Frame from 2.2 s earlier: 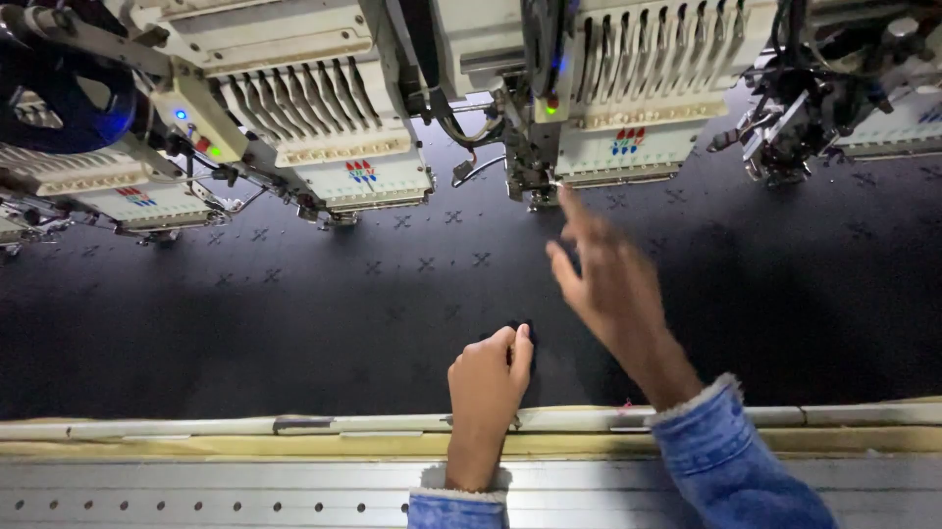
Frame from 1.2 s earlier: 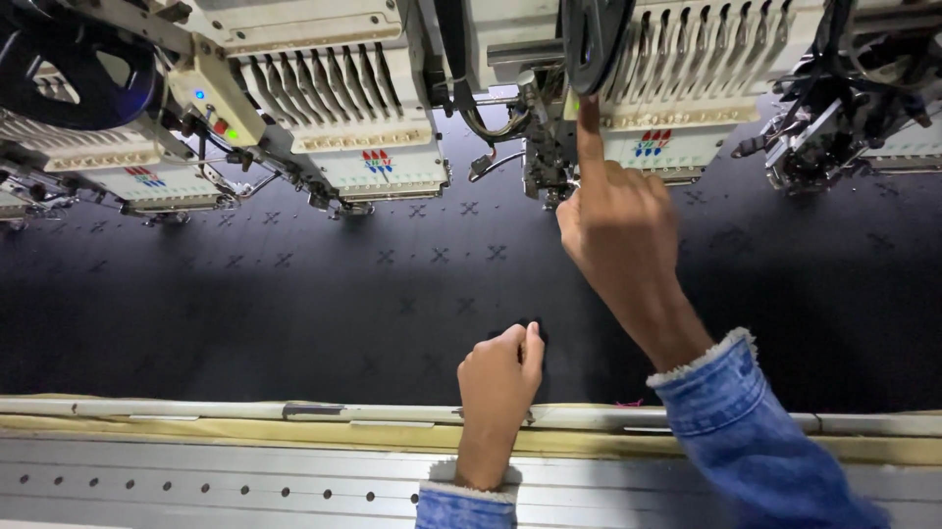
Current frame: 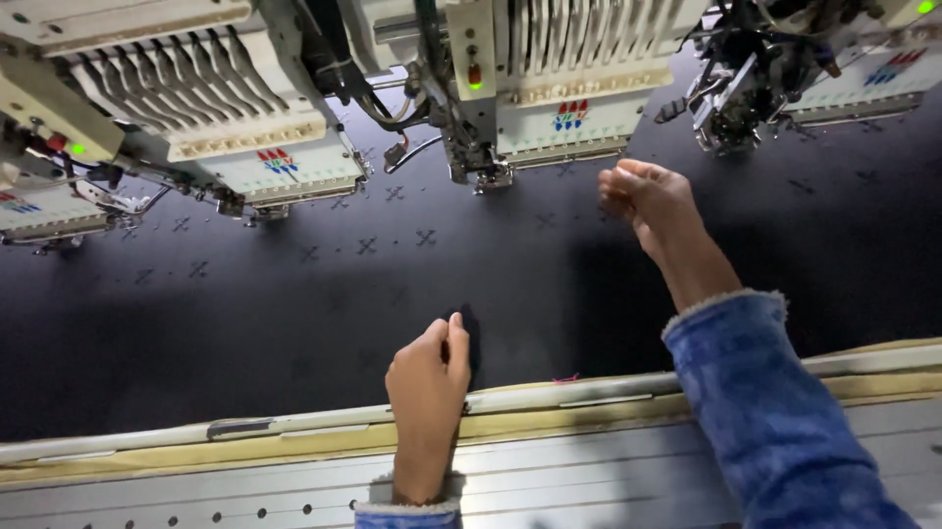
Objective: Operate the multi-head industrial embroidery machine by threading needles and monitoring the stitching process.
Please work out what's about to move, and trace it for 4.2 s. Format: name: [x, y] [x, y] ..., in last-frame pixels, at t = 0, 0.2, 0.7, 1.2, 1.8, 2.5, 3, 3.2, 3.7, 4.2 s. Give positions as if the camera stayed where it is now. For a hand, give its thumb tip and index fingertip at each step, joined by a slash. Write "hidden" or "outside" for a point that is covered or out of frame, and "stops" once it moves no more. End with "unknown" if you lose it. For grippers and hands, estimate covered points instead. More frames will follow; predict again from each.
thin white thread: hidden hidden hidden hidden hidden [524, 286] [563, 305] [535, 296] [521, 301] [570, 263]
left hand: [455, 323]/[443, 366] [463, 326]/[453, 366] [456, 326]/[444, 368] [463, 328]/[452, 373] [458, 324]/[450, 369] [525, 292]/[541, 282] [584, 459]/[609, 448] [537, 391]/[550, 397] [547, 362]/[567, 360] [543, 259]/[546, 268]
right hand: [607, 174]/[619, 162] [591, 160]/[605, 161] [598, 165]/[616, 166] [540, 183]/[552, 176] [547, 177]/[556, 180] [529, 465]/[554, 482] [538, 206]/[545, 212] [538, 182]/[535, 181] [504, 240]/[485, 221] [600, 265]/[588, 276]

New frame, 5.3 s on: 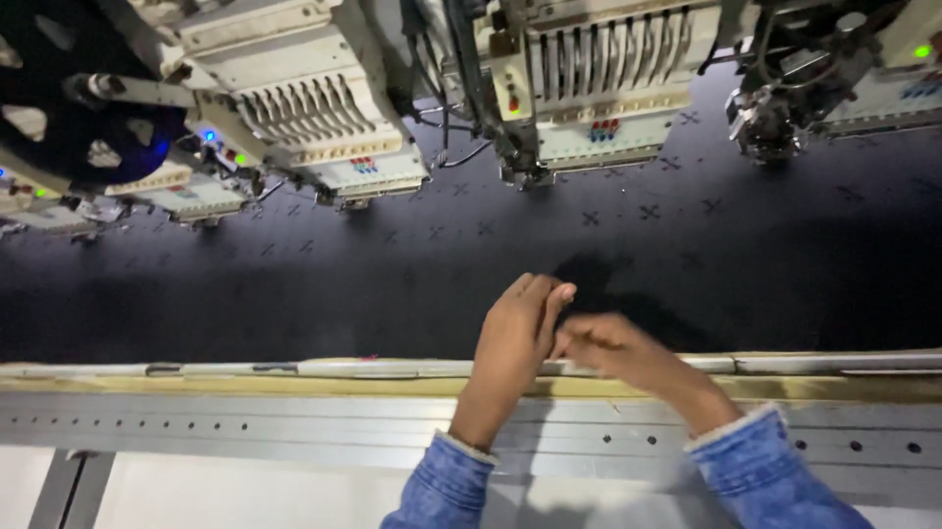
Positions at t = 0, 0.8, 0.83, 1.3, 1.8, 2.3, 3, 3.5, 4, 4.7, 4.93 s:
left hand: [569, 287]/[564, 301] [550, 346]/[539, 344] [540, 336]/[536, 334] [510, 328]/[509, 331] [558, 325]/[558, 340] [591, 429]/[576, 427] [667, 429]/[660, 422] outside outside outside outside
right hand: [562, 346]/[545, 350] [555, 354]/[555, 350] [554, 353]/[553, 350] [583, 316]/[577, 304] [574, 350]/[542, 306] [598, 377]/[587, 347] [711, 463]/[724, 437] outside outside outside outside

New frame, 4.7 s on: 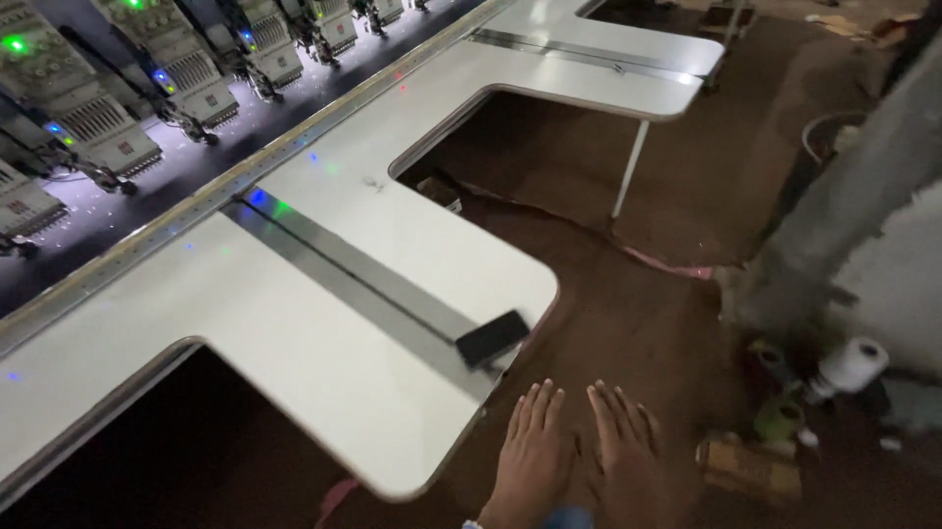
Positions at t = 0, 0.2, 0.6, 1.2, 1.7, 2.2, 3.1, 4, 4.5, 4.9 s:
left hand: [571, 435]/[560, 393] [586, 402]/[572, 365] [594, 350]/[575, 321] [495, 304]/[470, 277] [470, 271]/[453, 240] [413, 246]/[401, 231] [336, 194]/[343, 203] [325, 191]/[331, 198] [337, 185]/[340, 183] [337, 173]/[334, 162]
right hand: [580, 433]/[593, 390] [601, 393]/[607, 354] [601, 344]/[600, 310] [503, 296]/[490, 265] [474, 264]/[463, 237] [400, 227]/[390, 208] [336, 185]/[340, 184] [344, 177]/[346, 173] [365, 175]/[352, 171] [342, 146]/[341, 141]

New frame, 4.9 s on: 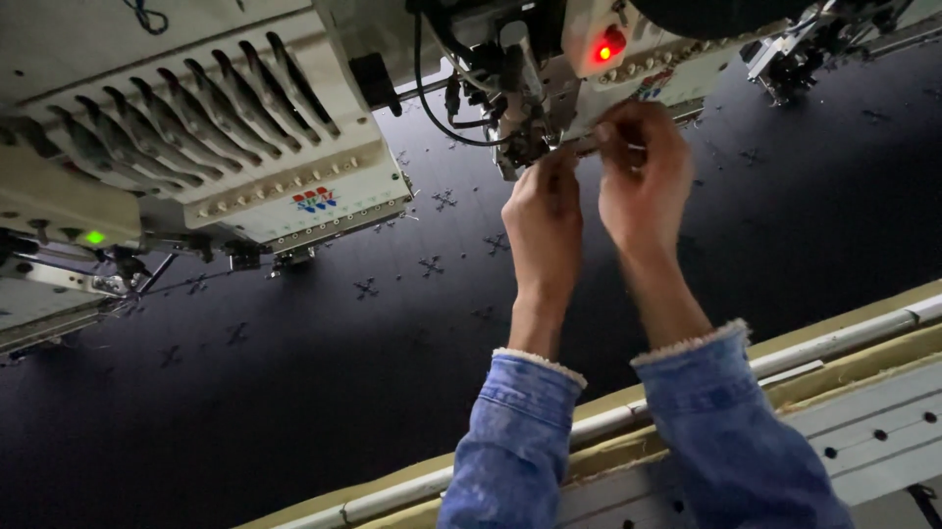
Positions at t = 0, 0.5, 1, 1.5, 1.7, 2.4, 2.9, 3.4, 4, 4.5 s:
thin dark sequin strip: hidden hidden [617, 106] [599, 105] [599, 107] [621, 102] [618, 102] [619, 103] [612, 106] [595, 113]
left hand: [564, 173]/[571, 151] [597, 187]/[592, 185] [590, 172]/[597, 169] [566, 165]/[585, 191] [566, 158]/[584, 166] [564, 158]/[577, 163] [565, 159]/[574, 167] [571, 155]/[586, 147] [565, 161]/[567, 164] [558, 187]/[555, 193]
right hand: [601, 131]/[605, 125] [600, 242]/[583, 168] [620, 202]/[590, 183] [604, 155]/[603, 145] [608, 135]/[606, 126] [596, 127]/[599, 125] [600, 128]/[597, 128] [598, 136]/[599, 135] [586, 140]/[591, 138] [564, 203]/[553, 172]

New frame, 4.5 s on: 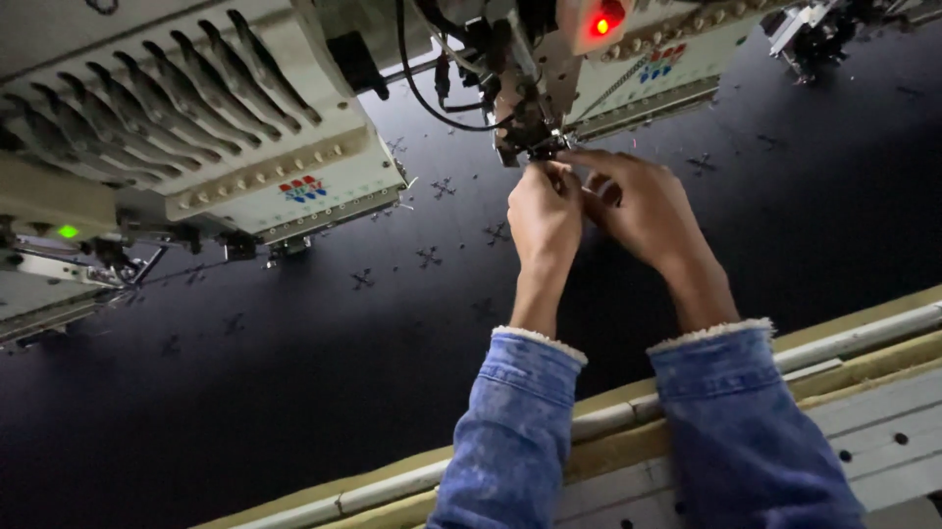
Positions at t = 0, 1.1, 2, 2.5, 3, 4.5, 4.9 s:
left hand: [567, 173]/[564, 179] [557, 161]/[560, 150] [556, 168]/[558, 146] [555, 169]/[556, 146] [554, 172]/[556, 146] [544, 191]/[543, 180] [544, 177]/[542, 183]
right hand: [573, 190]/[561, 156] [576, 150]/[583, 148] [576, 149]/[582, 148] [576, 147]/[580, 148] [574, 146]/[581, 146] [576, 159]/[568, 146] [577, 175]/[568, 157]

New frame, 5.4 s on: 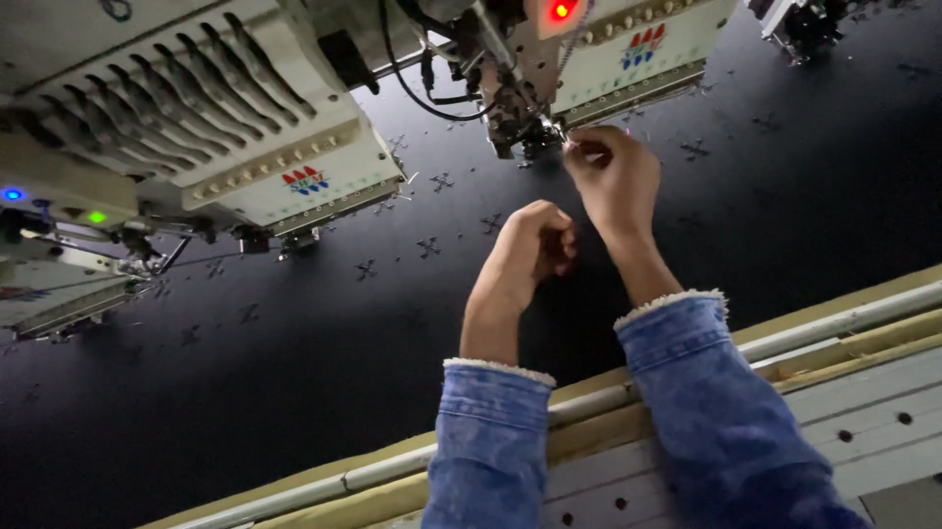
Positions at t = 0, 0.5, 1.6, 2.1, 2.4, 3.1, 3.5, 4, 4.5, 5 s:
thin dark sequin strip: [571, 44] [583, 56] [584, 63] [571, 58] [565, 45] [565, 45] [565, 45] hidden hidden hidden
left hand: [564, 221]/[571, 228] [577, 215]/[583, 219] [572, 211]/[577, 211] [612, 261]/[623, 259] [631, 291]/[631, 291] [613, 255]/[615, 258] [542, 184]/[545, 210] outside outside/[477, 55] [496, 189]/[494, 169]
right hand: [572, 149]/[572, 138] [580, 144]/[582, 136] [588, 154]/[579, 136] [572, 138]/[584, 146] [630, 127]/[626, 134] [595, 120]/[585, 131] [575, 169]/[569, 166] [597, 92]/[583, 102] [552, 170]/[538, 177] [545, 181]/[534, 149]

